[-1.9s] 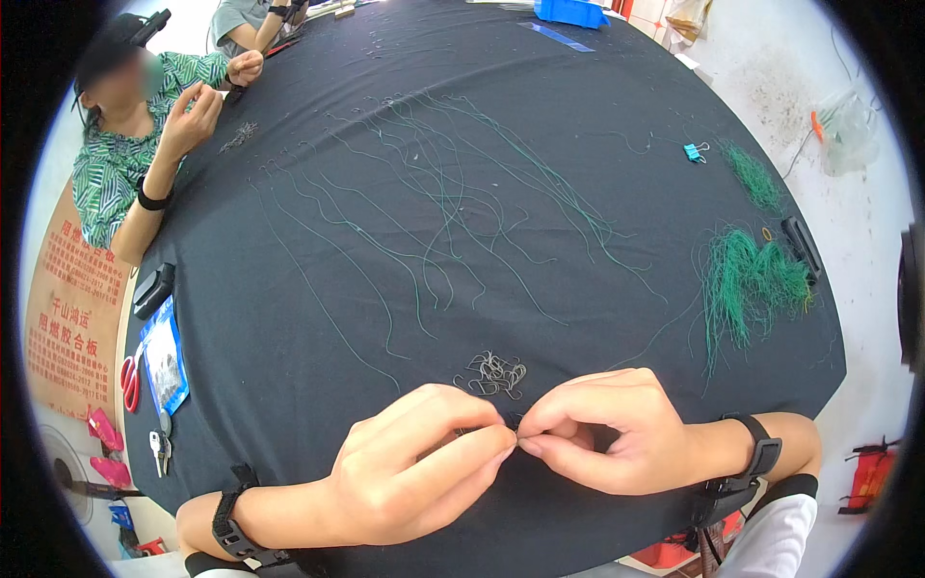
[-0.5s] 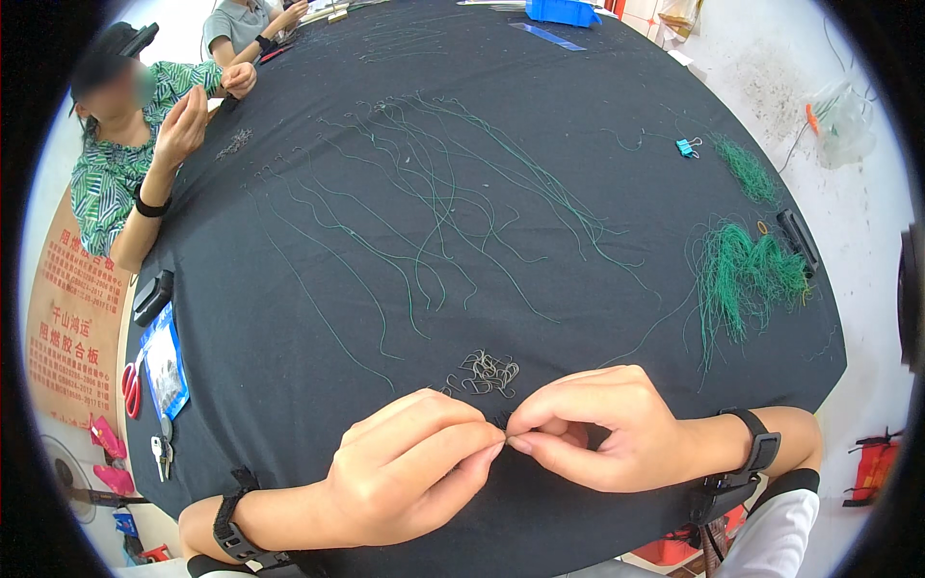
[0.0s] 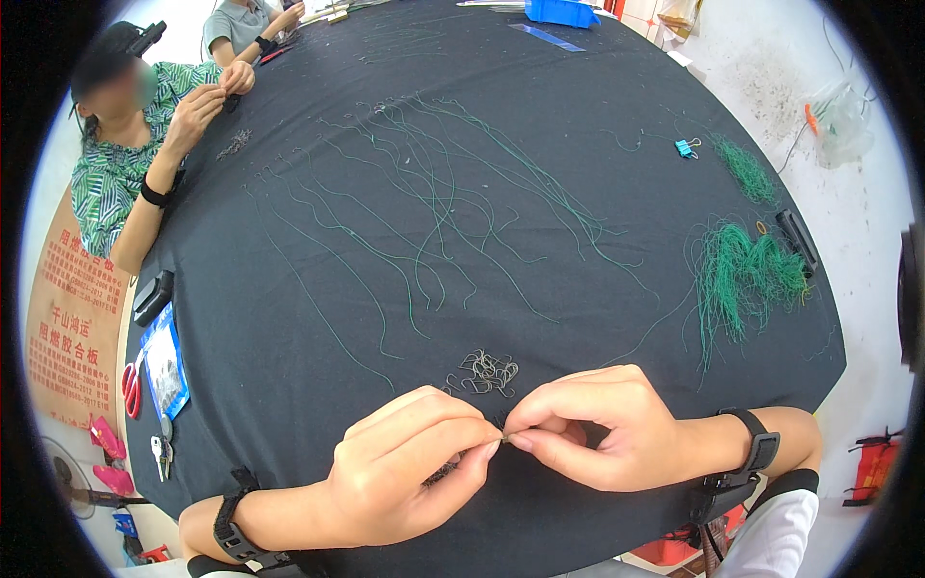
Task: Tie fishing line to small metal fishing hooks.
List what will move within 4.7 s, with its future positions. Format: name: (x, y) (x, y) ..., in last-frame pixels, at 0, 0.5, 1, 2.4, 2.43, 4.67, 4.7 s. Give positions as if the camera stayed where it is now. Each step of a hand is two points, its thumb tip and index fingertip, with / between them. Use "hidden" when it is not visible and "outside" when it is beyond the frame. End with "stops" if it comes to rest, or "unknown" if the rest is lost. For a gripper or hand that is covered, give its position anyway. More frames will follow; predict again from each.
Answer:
small metal fishing hook: (503, 436) (477, 415) (268, 228) (499, 427) (499, 427) (476, 392) (476, 394)
strand of green fishing line: (643, 341) (526, 398) (517, 233) (531, 375) (531, 376) (497, 343) (498, 343)
left hand: (483, 444)/(492, 435) (464, 420)/(470, 411) (244, 230)/(266, 229) (473, 419)/(497, 421) (473, 420)/(498, 421) (452, 390)/(471, 389) (454, 392)/(471, 390)
right hand: (527, 440)/(522, 434) (546, 403)/(548, 392) (660, 255)/(656, 262) (555, 456)/(530, 433) (554, 455)/(534, 430) (548, 436)/(531, 421) (547, 437)/(529, 422)

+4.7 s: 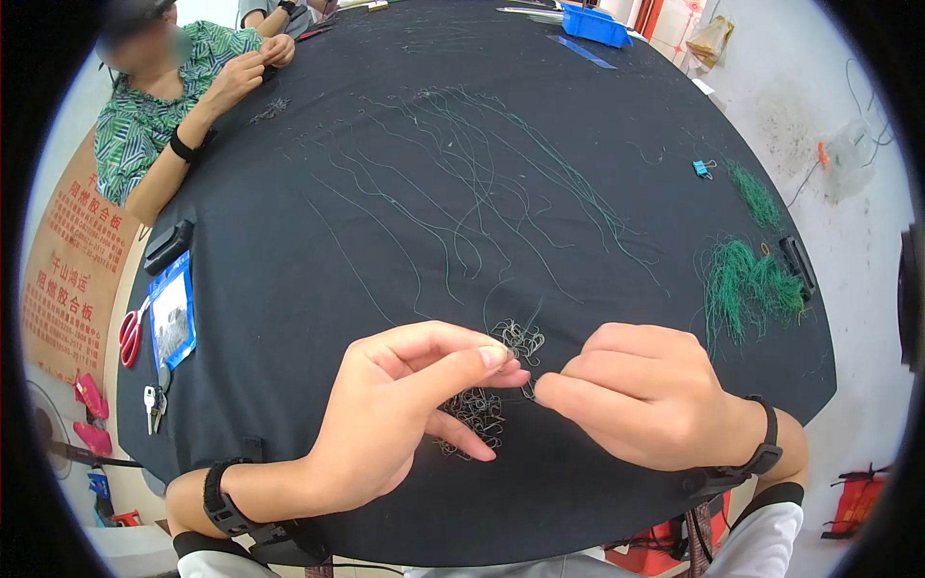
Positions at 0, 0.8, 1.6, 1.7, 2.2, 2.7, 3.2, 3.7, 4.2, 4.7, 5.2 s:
small metal fishing hook: (510, 354) (531, 388) (527, 390) (525, 388) (521, 382) (523, 387) (518, 380) (518, 376) (517, 376) (521, 380) (532, 398)
strand of green fishing line: (535, 308) (530, 289) (530, 291) (528, 289) (515, 285) (541, 310) (560, 349) (569, 361) (570, 360) (571, 365) (583, 329)
left hand: (491, 349)/(504, 351) (506, 383)/(523, 389) (508, 385)/(517, 392) (507, 385)/(515, 389) (500, 378)/(509, 382) (500, 383)/(514, 382) (491, 383)/(504, 374) (497, 386)/(501, 368) (494, 387)/(499, 373) (491, 387)/(506, 374) (497, 405)/(518, 395)
right hand: (569, 405)/(558, 385) (577, 419)/(562, 384) (572, 394)/(568, 383) (584, 383)/(579, 375) (575, 341)/(541, 314) (547, 395)/(537, 382) (544, 406)/(538, 396) (545, 401)/(544, 393) (546, 404)/(546, 393) (548, 413)/(549, 403) (557, 382)/(560, 370)

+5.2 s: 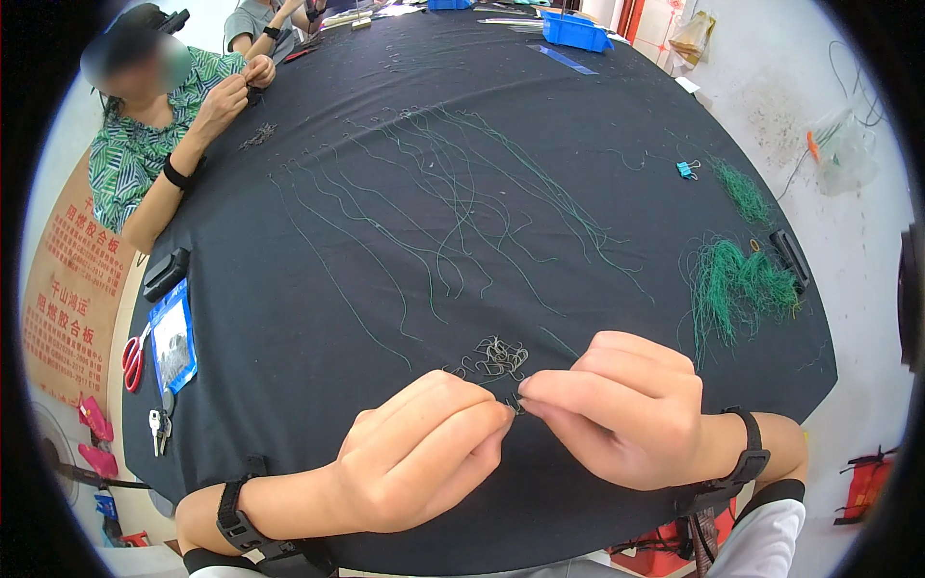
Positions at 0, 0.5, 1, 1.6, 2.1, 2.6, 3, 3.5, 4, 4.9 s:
strand of green fishing line: (561, 344) (539, 366) (543, 374) (563, 376) (556, 358) (537, 378) (541, 393) (563, 357) (554, 360) (538, 389)
left hand: (482, 420)/(499, 410) (495, 428)/(505, 419) (478, 411)/(487, 405) (478, 415)/(490, 401) (497, 436)/(507, 425) (485, 429)/(494, 417) (481, 417)/(485, 407) (498, 434)/(504, 423) (502, 430)/(512, 418) (489, 423)/(498, 414)
right hand: (539, 395)/(537, 385) (530, 418)/(529, 407) (518, 427)/(516, 417) (554, 445)/(534, 419) (543, 402)/(541, 389) (529, 427)/(522, 418) (535, 451)/(523, 435) (550, 406)/(541, 395) unknown

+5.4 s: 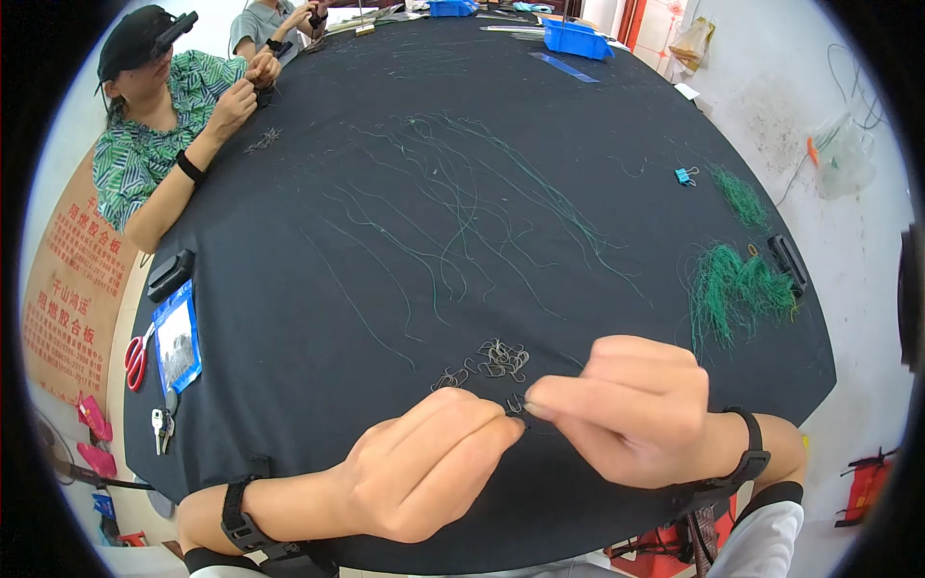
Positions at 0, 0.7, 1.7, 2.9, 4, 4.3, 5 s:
strand of green fishing line: (569, 361) (540, 395) (565, 364) (575, 366) (570, 370) (534, 442) (554, 460)
left hand: (494, 427)/(509, 422) (486, 412)/(499, 405) (506, 426)/(518, 416) (493, 426)/(513, 423) (489, 427)/(503, 421) (498, 431)/(505, 423) (491, 419)/(501, 410)
right hand: (556, 407)/(545, 392) (540, 449)/(521, 431) (550, 407)/(545, 395) (565, 424)/(546, 396) (565, 418)/(551, 397) (532, 425)/(522, 412) (518, 424)/(499, 430)

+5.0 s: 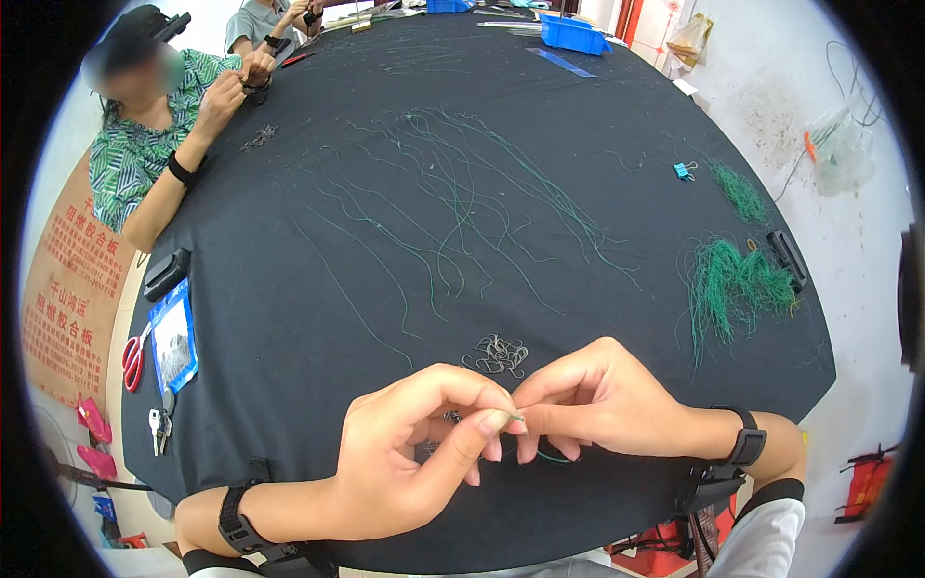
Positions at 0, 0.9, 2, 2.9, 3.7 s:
small metal fishing hook: (516, 418) (520, 395) (517, 408) (508, 411) (488, 384)
strand of green fishing line: (552, 458) (566, 423) (548, 428) (533, 432) (529, 356)
left hand: (488, 417)/(498, 408) (490, 412)/(502, 388) (507, 423)/(503, 392) (493, 412)/(489, 405) (478, 380)/(483, 378)
right hand: (515, 422)/(495, 428) (539, 394)/(526, 393) (535, 414)/(515, 411) (530, 411)/(513, 406) (556, 345)/(552, 292)

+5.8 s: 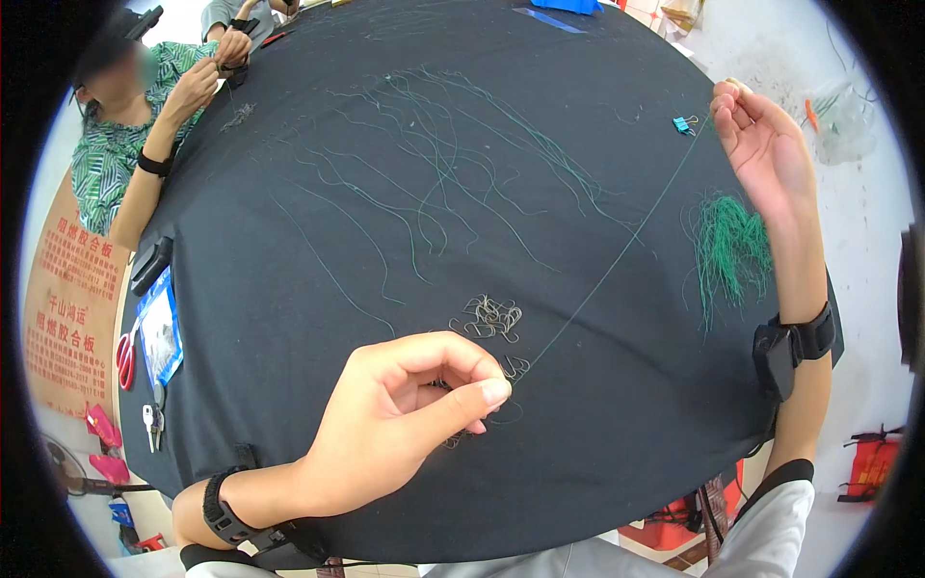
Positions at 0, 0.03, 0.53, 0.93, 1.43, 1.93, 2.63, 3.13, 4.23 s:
strand of green fishing line: (629, 246) (629, 246) (639, 244) (593, 311) (601, 286) (601, 288) (630, 252) (634, 256) (639, 258)
left hand: (498, 391)/(500, 389) (498, 392)/(500, 391) (494, 382)/(497, 382) (490, 385)/(493, 371) (488, 400)/(495, 380) (478, 397)/(493, 382) (478, 397)/(485, 384) (478, 395)/(486, 382) (484, 386)/(490, 382)
right hand: (752, 93)/(727, 83) (752, 93)/(728, 82) (769, 98)/(752, 90) (704, 104)/(704, 74) (535, 396)/(526, 398) (542, 388)/(534, 390) (536, 383)/(528, 389) (531, 385)/(513, 392) (525, 387)/(524, 391)

